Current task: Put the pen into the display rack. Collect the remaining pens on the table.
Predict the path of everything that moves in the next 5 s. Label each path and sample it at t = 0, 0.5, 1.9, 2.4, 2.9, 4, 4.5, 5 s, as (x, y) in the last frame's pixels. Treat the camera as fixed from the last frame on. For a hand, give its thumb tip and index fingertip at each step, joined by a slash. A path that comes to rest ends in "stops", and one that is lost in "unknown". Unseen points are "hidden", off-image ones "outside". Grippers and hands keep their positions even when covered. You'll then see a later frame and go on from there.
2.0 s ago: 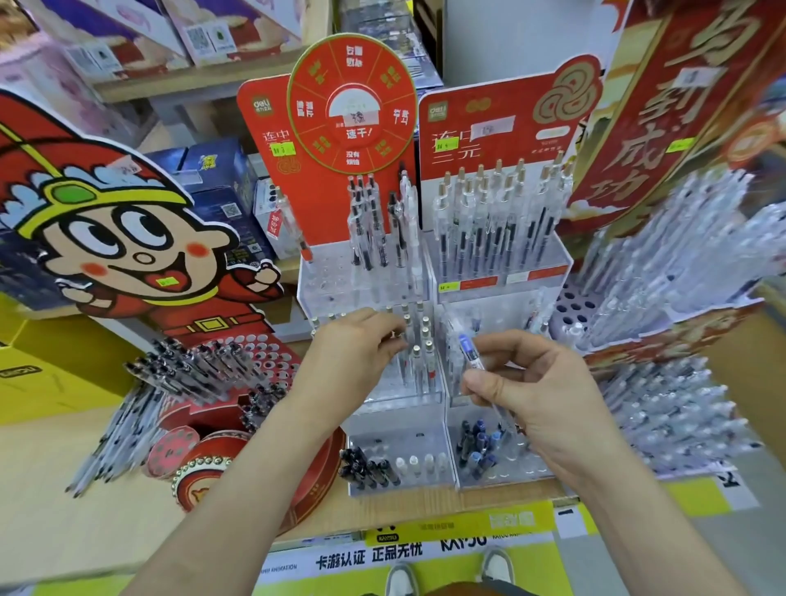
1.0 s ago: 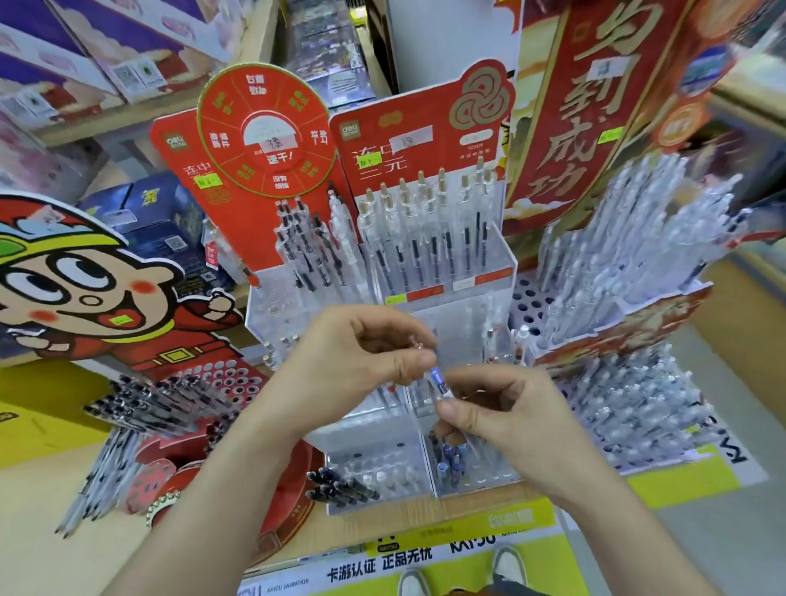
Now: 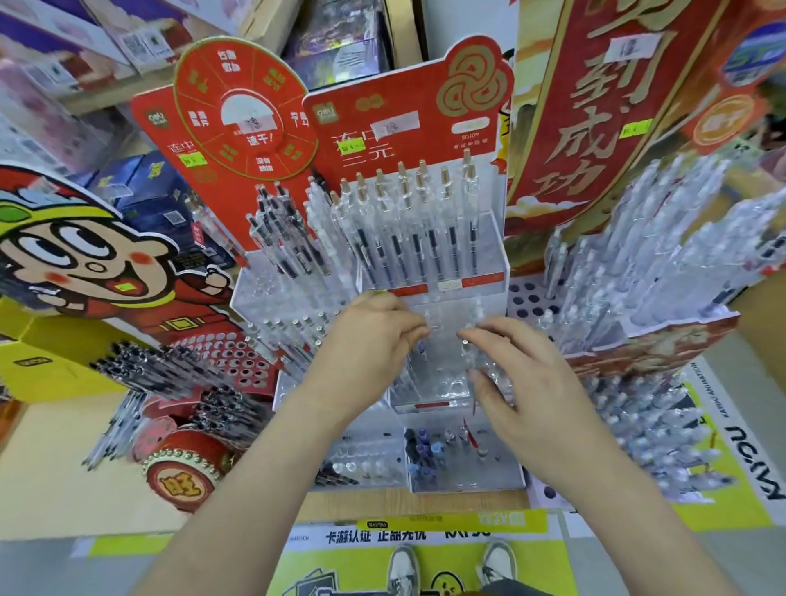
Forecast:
pile of loose pens: (117, 430) (117, 430) (107, 404) (149, 401) (125, 406) (110, 419) (112, 421) (109, 428)
bunch of clear pens with red bands: hidden hidden hidden hidden hidden (165, 397) (150, 398) (106, 402)
left hand: (425, 325)/(420, 332) (405, 321)/(406, 317) (84, 445)/(86, 420) (123, 419)/(131, 383) (94, 445)/(110, 403) (117, 489)/(130, 445) (125, 482)/(135, 447) (141, 473)/(149, 468)
right hand: (474, 371)/(462, 333) (472, 340)/(461, 305) (78, 422)/(125, 383) (143, 363)/(187, 352) (113, 402)/(143, 383) (148, 399)/(167, 393) (152, 395)/(142, 395) (97, 408)/(96, 409)

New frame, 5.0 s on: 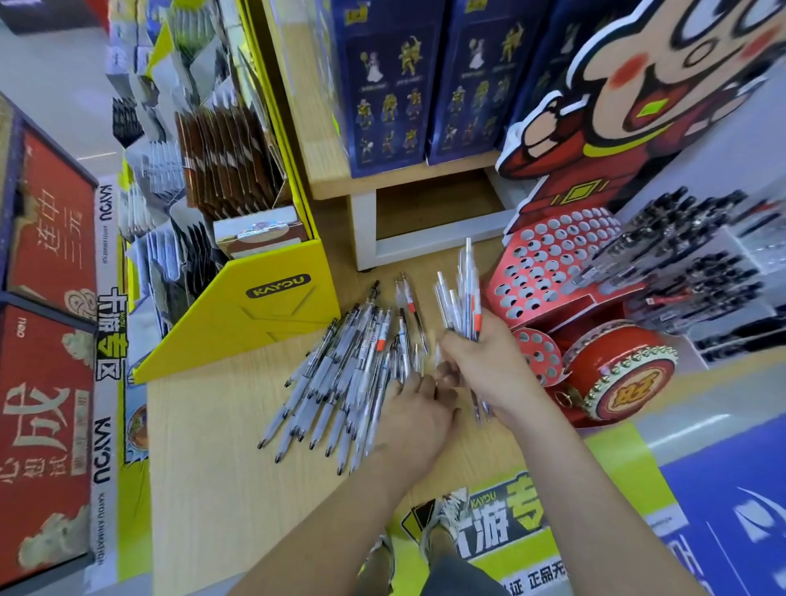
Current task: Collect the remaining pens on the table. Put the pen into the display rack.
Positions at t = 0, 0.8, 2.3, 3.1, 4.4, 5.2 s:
bunch of clear pens with red bands: (464, 320) (563, 367) outside outside outside outside
clear pen with red band: hidden (491, 391) outside outside hidden hidden
left hand: (451, 415)/(437, 409) (500, 423)/(485, 412) outside outside outside outside
right hand: (438, 334)/(443, 334) (485, 383)/(503, 375) outside outside outside outside

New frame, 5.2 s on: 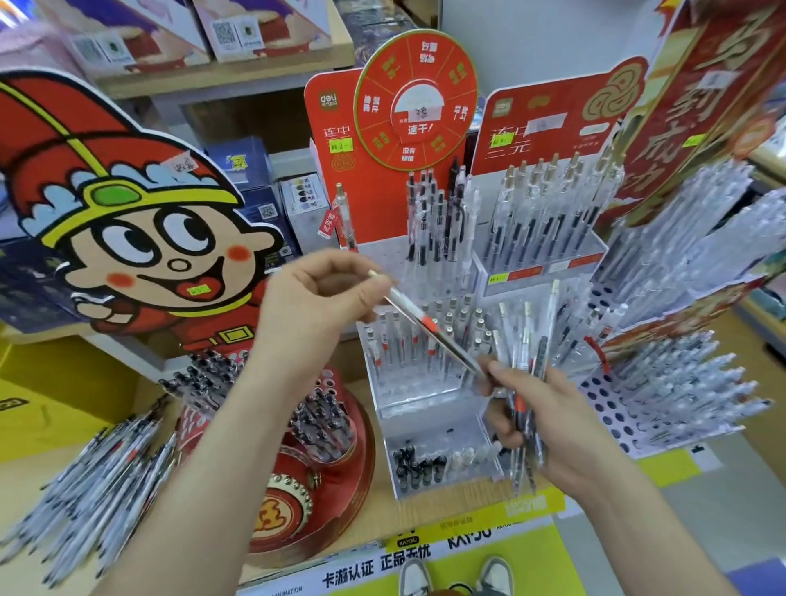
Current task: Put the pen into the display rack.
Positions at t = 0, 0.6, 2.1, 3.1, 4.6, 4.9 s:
bunch of clear pens with red bands: (526, 387) (527, 386) (519, 380) (533, 367) (514, 369) (512, 369)
clear pen with red band: (429, 323) (409, 323) hidden hidden hidden hidden
clear pen with red band: hidden (497, 380) (484, 391) (396, 330) hidden hidden
clear pen with red band: hidden hidden hidden (505, 354) (473, 361) (467, 360)
left hand: (389, 285)/(383, 275) (415, 304)/(405, 291) (425, 326)/(422, 313) (402, 311)/(395, 297) (407, 314)/(414, 297) (441, 317)/(451, 297)
right hand: (488, 369)/(469, 373) (487, 369)/(490, 392) (480, 363)/(469, 352) (504, 347)/(498, 382) (483, 350)/(470, 354) (475, 351)/(463, 356)

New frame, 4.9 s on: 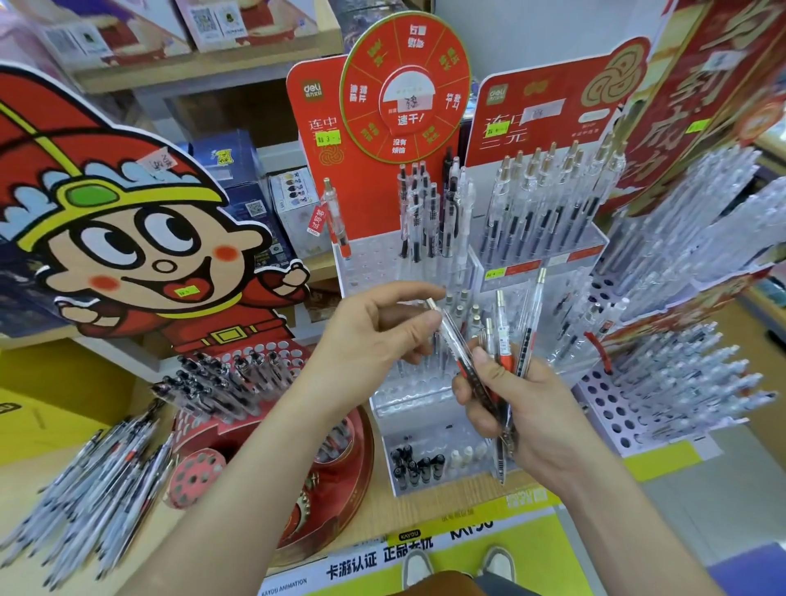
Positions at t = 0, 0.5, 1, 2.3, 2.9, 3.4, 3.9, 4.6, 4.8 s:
bunch of clear pens with red bands: (510, 369) (524, 377) (518, 365) (509, 361) (495, 358) (564, 341) (561, 351) (547, 345) (546, 344)
clear pen with red band: (463, 360) (371, 324) (382, 339) (383, 352) hidden hidden hidden hidden hidden
clear pen with red band: hidden hidden hidden (475, 370) (463, 379) (403, 312) (428, 341) (452, 365) (452, 365)
clear pen with red band: hidden hidden hidden (505, 353) (487, 345) (554, 349) (546, 354) (529, 341) (524, 339)
clear pen with red band: hidden hidden hidden (518, 331) (499, 332) (576, 319) (574, 331) (558, 331) (561, 326)
left hand: (436, 316)/(446, 296) (369, 290)/(367, 280) (390, 313)/(383, 300) (396, 331)/(385, 324) (431, 331)/(438, 314) (372, 266)/(365, 256) (428, 319)/(424, 306) (464, 345)/(459, 340) (468, 340)/(457, 341)
right hand: (471, 350)/(459, 356) (502, 356)/(467, 356) (489, 348)/(463, 332) (477, 350)/(468, 350) (462, 352)/(448, 360) (556, 314)/(500, 332) (542, 338)/(507, 332) (531, 355)/(511, 322) (529, 356)/(512, 335)

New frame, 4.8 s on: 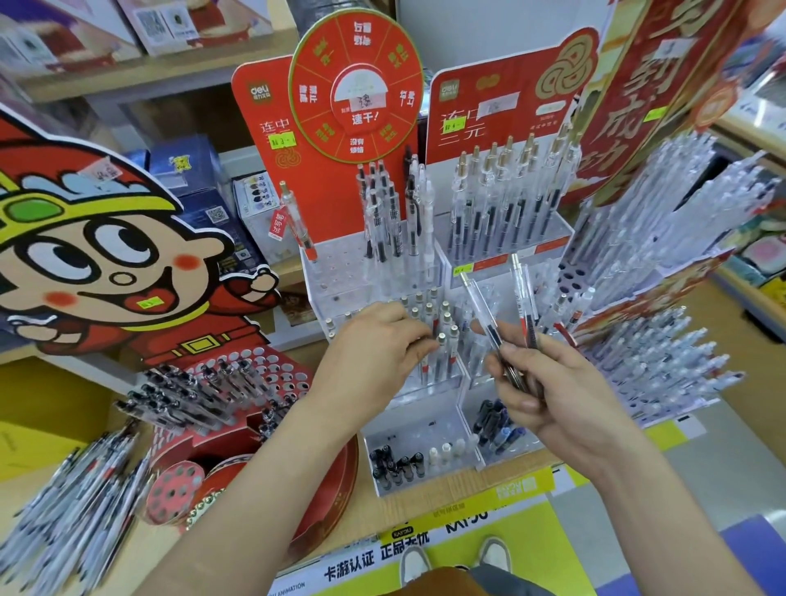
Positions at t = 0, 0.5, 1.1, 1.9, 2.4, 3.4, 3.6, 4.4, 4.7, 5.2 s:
clear pen with red band: (491, 334) (481, 334) (474, 340) (437, 324) (439, 331) hidden hidden hidden hidden hidden
clear pen with red band: (527, 320) (522, 321) (516, 318) (549, 320) (524, 324) (479, 333) (446, 347) (405, 366) (418, 360) (412, 371)
left hand: (437, 338)/(427, 339) (453, 337)/(453, 323) (445, 298)/(453, 280) (434, 298)/(440, 286) (442, 314)/(440, 308) (434, 281)/(446, 247) (422, 293)/(430, 281) (416, 357)/(405, 356) (424, 344)/(416, 346) (404, 380)/(398, 338)
right hand: (497, 350)/(480, 330) (498, 345)/(475, 343) (488, 342)/(478, 348) (540, 318)/(520, 336) (529, 334)/(495, 337) (486, 345)/(450, 347) (455, 355)/(424, 365) (474, 381)/(452, 376) (478, 389)/(456, 385) (480, 406)/(461, 403)

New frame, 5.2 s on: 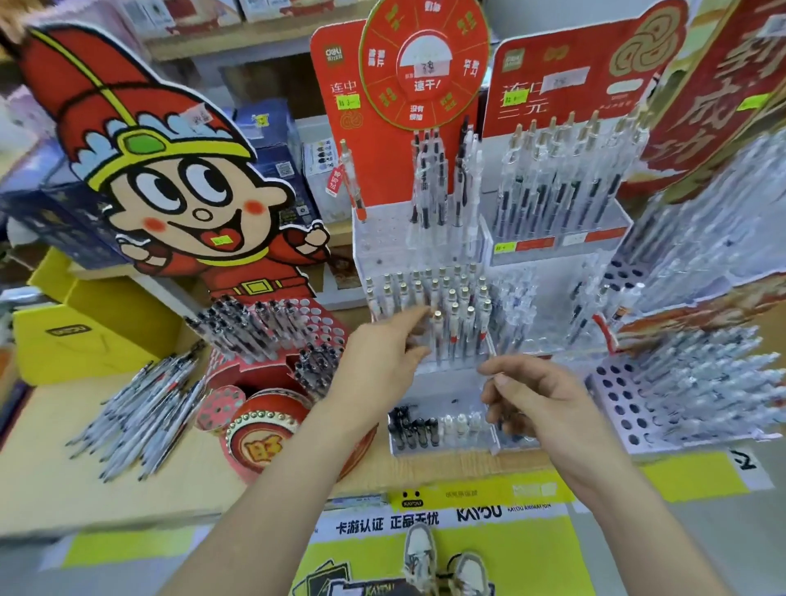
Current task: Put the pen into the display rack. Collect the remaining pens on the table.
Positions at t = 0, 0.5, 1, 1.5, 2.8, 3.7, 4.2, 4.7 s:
bunch of white and clear pens: hidden hidden hidden (158, 417) (103, 419) (43, 425) (290, 498) (446, 474)
white pen: hidden hidden hidden hidden (99, 394) (9, 390) (221, 429) (363, 389)
left hand: (429, 345)/(430, 305) (184, 422)/(193, 415) (145, 464)/(134, 435) (142, 459)/(149, 425) (95, 361)/(117, 367) outside/(21, 333) (199, 395)/(210, 360) (338, 352)/(352, 320)
right hand: (498, 380)/(479, 373) (321, 421)/(302, 422) (152, 455)/(177, 431) (144, 414)/(160, 425) (78, 436)/(87, 435) outside/(64, 429) (216, 508)/(265, 493) (405, 458)/(405, 456)

